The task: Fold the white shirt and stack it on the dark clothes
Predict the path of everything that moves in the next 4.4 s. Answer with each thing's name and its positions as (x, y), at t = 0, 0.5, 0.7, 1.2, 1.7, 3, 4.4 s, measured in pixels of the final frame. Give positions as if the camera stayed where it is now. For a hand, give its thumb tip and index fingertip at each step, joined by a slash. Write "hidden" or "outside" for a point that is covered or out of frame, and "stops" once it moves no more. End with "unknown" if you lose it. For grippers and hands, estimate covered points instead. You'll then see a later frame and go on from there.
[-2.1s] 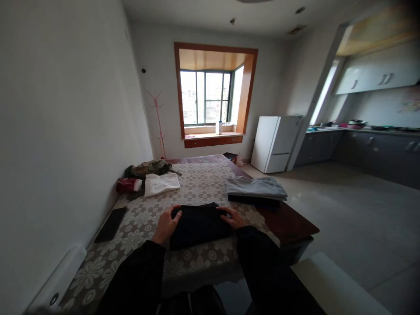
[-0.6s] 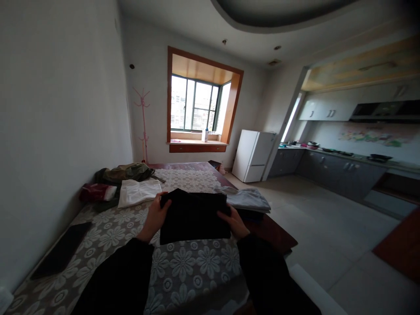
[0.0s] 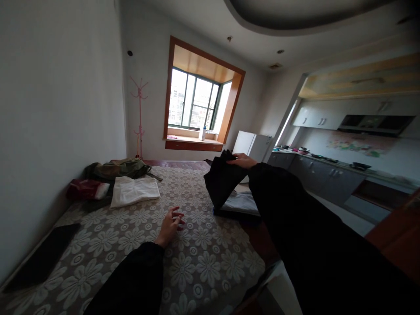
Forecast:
folded black garment: (223, 178) (236, 199) (236, 193) (225, 173) (235, 197) (242, 199) (236, 198)
right hand: (227, 164)/(229, 162) (248, 190)/(252, 193) (246, 182)/(249, 184) (239, 161)/(240, 163) (247, 190)/(250, 193) (214, 191)/(216, 188) (149, 199)/(146, 197)

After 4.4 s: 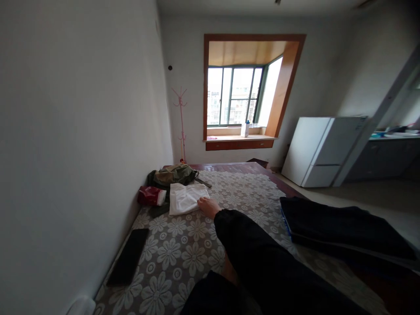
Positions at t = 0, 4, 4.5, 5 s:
white shirt: (188, 198) (239, 269) (233, 235) (228, 250)
right hand: (203, 209)/(199, 207) (278, 246)/(264, 224) (274, 222)/(262, 204) (268, 232)/(257, 214)

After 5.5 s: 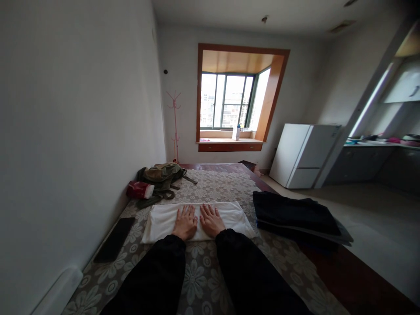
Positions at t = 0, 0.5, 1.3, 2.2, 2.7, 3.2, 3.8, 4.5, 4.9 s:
left hand: (196, 218)/(195, 208) (182, 217)/(180, 207) (170, 219)/(170, 209) (173, 220)/(172, 211) unknown
right hand: (201, 217)/(200, 206) (216, 215)/(216, 205) (225, 215)/(227, 205) (223, 218)/(222, 208) stops

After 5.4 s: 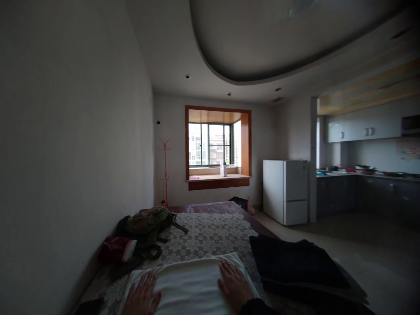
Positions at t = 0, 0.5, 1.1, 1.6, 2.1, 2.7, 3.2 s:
left hand: (158, 297)/(156, 279) (158, 298)/(157, 280) (158, 297)/(157, 279) (158, 298)/(157, 280) (157, 297)/(157, 279) (158, 298)/(157, 279) (139, 271)/(141, 263)

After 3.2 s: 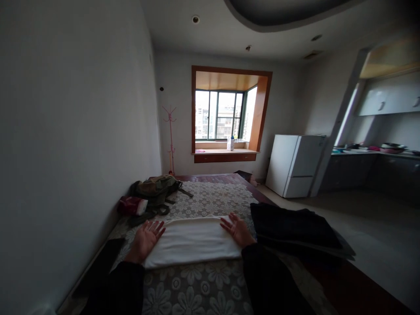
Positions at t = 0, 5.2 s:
white shirt: (193, 241) outside
left hand: (151, 222)/(153, 217) outside
right hand: (230, 214)/(231, 214) outside

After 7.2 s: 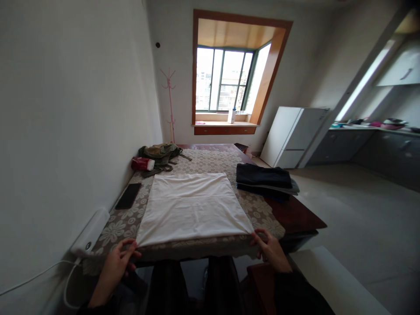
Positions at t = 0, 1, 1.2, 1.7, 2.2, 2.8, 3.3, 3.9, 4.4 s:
white shirt: (194, 207) (194, 217) (195, 216) (196, 215) (195, 222) (194, 208) stops
left hand: (139, 242)/(135, 244) (127, 257)/(124, 255) (130, 264)/(132, 256) (129, 262)/(131, 256) (118, 266)/(121, 262) (137, 188)/(138, 187) (153, 188)/(154, 188) (153, 188)/(152, 189) (151, 191)/(149, 190)
right hand: (252, 234)/(253, 234) (265, 245)/(265, 243) (265, 249)/(261, 245) (264, 246)/(262, 241) (276, 252)/(272, 248) (248, 185)/(245, 185) (234, 187)/(232, 188) (232, 188)/(232, 189) (233, 191)/(235, 188)

